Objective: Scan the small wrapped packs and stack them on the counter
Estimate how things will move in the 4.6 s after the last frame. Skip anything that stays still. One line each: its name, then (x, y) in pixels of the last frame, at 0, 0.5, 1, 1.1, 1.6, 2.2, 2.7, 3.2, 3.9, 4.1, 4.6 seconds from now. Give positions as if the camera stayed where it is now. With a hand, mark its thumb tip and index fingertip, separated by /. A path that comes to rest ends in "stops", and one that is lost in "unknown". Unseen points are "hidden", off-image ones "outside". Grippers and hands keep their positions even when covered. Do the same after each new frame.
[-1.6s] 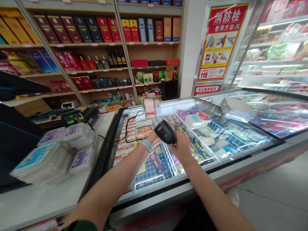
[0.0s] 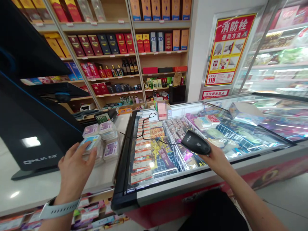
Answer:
black handheld barcode scanner: (196, 142) (196, 144) (199, 145) (198, 145) (200, 142) (186, 142) (183, 142) stops
small pack with blue label: (90, 143) (121, 141) (153, 138) (155, 136) (163, 134) (157, 129) stops
right hand: (199, 151)/(197, 145) (199, 153)/(196, 145) (200, 153)/(199, 144) (200, 152)/(199, 144) (202, 149)/(200, 142) (190, 149)/(188, 142) stops

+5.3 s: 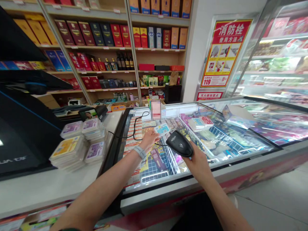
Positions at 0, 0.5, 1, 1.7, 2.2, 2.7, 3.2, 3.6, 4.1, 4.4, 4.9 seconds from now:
black handheld barcode scanner: (180, 144) (188, 142) (190, 143) (189, 143) (182, 146) (180, 147) (180, 148) (179, 148) (180, 149) (181, 149) (182, 148)
small pack with blue label: (162, 129) (186, 120) (195, 120) stops
small pack with purple label: (95, 151) (95, 151) (95, 151) (95, 151) (95, 151) (95, 151) (95, 151) (95, 148) (108, 146) (129, 147) (140, 151)
left hand: (161, 134)/(160, 133) (186, 124)/(181, 120) (193, 125)/(190, 121) (194, 127)/(189, 125) unknown
right hand: (184, 153)/(183, 146) (189, 151)/(190, 141) (191, 151)/(192, 140) (190, 151)/(191, 143) (184, 154)/(185, 147) (184, 155)/(184, 148) (185, 156)/(184, 148) (185, 157)/(183, 149) (185, 158)/(184, 149) stops

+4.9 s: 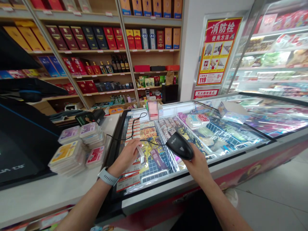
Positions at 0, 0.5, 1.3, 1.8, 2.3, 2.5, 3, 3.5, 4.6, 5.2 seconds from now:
black handheld barcode scanner: (180, 146) (178, 146) (179, 146) (178, 147) (175, 145) (173, 144) (172, 143) stops
small pack with purple label: (139, 151) (139, 156) (141, 135) (149, 129) stops
left hand: (137, 148)/(142, 148) (141, 161)/(144, 147) (136, 132)/(139, 130) (146, 131)/(147, 127) (143, 132)/(144, 129) stops
right hand: (183, 155)/(183, 147) (183, 154)/(182, 147) (182, 155)/(181, 147) (182, 155)/(181, 148) (178, 152)/(178, 146) stops

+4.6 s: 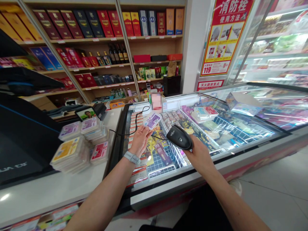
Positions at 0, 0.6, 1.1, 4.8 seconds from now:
black handheld barcode scanner: (180, 138) (179, 138) (180, 137) (195, 142)
small pack with purple label: (153, 121) (153, 121) (154, 121) (195, 116)
left hand: (150, 127)/(150, 125) (150, 127)/(150, 124) (150, 127)/(150, 124) (189, 125)/(185, 116)
right hand: (186, 146)/(185, 142) (186, 146)/(185, 142) (186, 146)/(184, 139) (198, 152)/(198, 143)

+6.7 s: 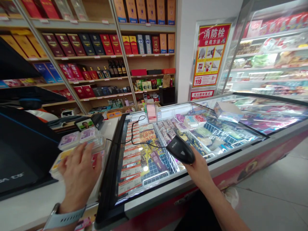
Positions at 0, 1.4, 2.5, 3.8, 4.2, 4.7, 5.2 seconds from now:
black handheld barcode scanner: (180, 150) (183, 150) (183, 150) (180, 149) (180, 149) (176, 147) (174, 146)
small pack with yellow label: (65, 159) (130, 144) (148, 135) (148, 133) (149, 130) (147, 129) (145, 129)
left hand: (101, 154)/(95, 143) (131, 154)/(131, 146) (143, 127)/(153, 133) (143, 131)/(147, 131) (146, 133)/(147, 132) (147, 135)/(146, 131) (147, 135)/(144, 131)
right hand: (185, 158)/(183, 151) (186, 158)/(185, 151) (186, 157)/(185, 148) (184, 157)/(183, 150) (183, 157)/(182, 150) (180, 155)/(178, 149) (179, 154)/(177, 148)

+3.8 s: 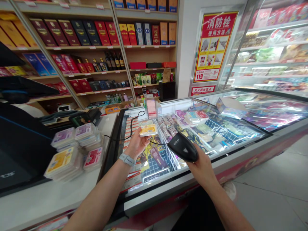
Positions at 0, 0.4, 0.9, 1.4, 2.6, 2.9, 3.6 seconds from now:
black handheld barcode scanner: (183, 147) (182, 147) (178, 145) (176, 144) (174, 143) (173, 143) (172, 145)
right hand: (186, 155)/(185, 148) (185, 155)/(185, 148) (182, 154)/(181, 147) (181, 153)/(179, 145) (179, 151)/(177, 147) stops

